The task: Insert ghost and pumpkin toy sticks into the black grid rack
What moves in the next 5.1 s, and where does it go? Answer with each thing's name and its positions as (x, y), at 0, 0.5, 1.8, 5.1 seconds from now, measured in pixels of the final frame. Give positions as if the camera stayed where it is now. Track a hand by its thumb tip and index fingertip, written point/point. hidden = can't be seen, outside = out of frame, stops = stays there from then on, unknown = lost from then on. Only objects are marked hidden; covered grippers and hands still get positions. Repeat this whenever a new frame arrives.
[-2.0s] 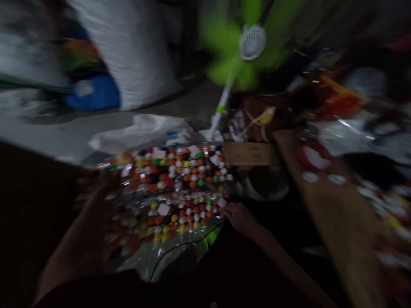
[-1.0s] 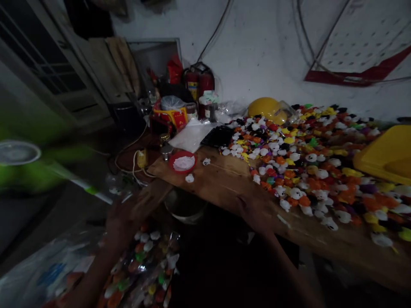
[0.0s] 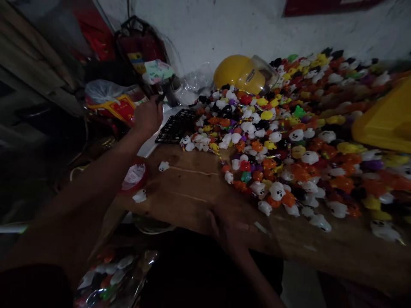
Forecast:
black grid rack: (156, 99) (175, 189) (198, 205) (209, 203)
white ghost toy stick: hidden hidden (179, 161) (175, 172)
left hand: (173, 94)/(159, 97) (178, 221)/(179, 202) (181, 194)/(179, 177) (183, 181)/(184, 185)
right hand: (210, 214)/(206, 218) (208, 154)/(203, 156) (172, 173)/(179, 176) (216, 131)/(214, 131)

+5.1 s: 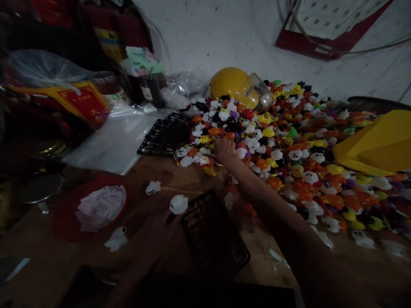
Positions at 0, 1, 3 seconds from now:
right hand: (216, 145)/(212, 145) (201, 142)/(200, 138) (190, 203)/(189, 200)

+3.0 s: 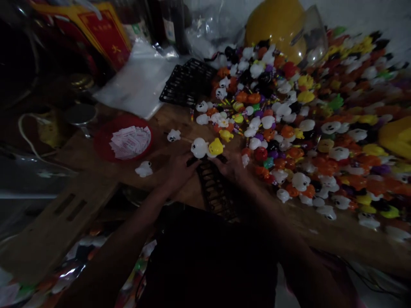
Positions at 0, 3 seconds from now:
yellow toy stick: (216, 148) (203, 141)

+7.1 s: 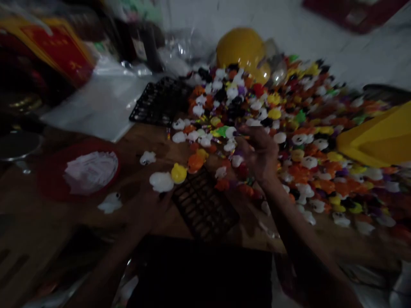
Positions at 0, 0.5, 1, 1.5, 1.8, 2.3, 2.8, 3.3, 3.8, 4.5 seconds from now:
black grid rack: (205, 205) (192, 200) (184, 211) (193, 211) (192, 211) (190, 212) (188, 212) (198, 207) (205, 204) (213, 204)
bright green toy stick: (222, 132) (213, 222) (222, 161) (219, 175) (224, 180) (213, 166) (201, 169) (207, 160) stops
orange pumpkin toy stick: hidden hidden hidden hidden hidden hidden hidden hidden (223, 173) (192, 194)
left hand: (171, 189)/(170, 187) (164, 193)/(164, 188) (158, 186)/(153, 180) (166, 196)/(160, 192) (165, 197)/(162, 190) (164, 201)/(162, 197) (166, 204)/(162, 199) (172, 197)/(163, 194) (169, 195)/(167, 193) (169, 193)/(171, 187)
right hand: (235, 140)/(232, 135) (231, 222)/(225, 213) (223, 178)/(219, 174) (217, 190)/(217, 186) (213, 191)/(212, 187) (199, 178)/(199, 181) (193, 181)/(192, 179) (265, 204)/(257, 202) (227, 198)/(226, 189) (177, 203)/(180, 201)

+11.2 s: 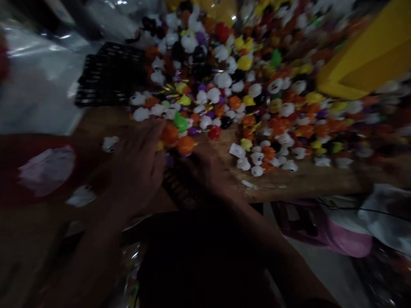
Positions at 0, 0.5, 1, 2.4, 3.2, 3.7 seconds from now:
orange pumpkin toy stick: (186, 145) hidden hidden (176, 149) stops
orange pumpkin toy stick: hidden hidden (226, 137) (170, 206) (188, 204) (205, 196)
left hand: (162, 152)/(165, 121) (189, 137)/(185, 112) (220, 177)/(191, 124) (198, 217)/(193, 205) (201, 180)/(203, 181) (209, 168)/(215, 163)
right hand: (181, 157)/(179, 155) (244, 120)/(237, 120) (232, 150)/(229, 130) (191, 226)/(187, 227) (254, 120)/(246, 119) (233, 113)/(227, 108)

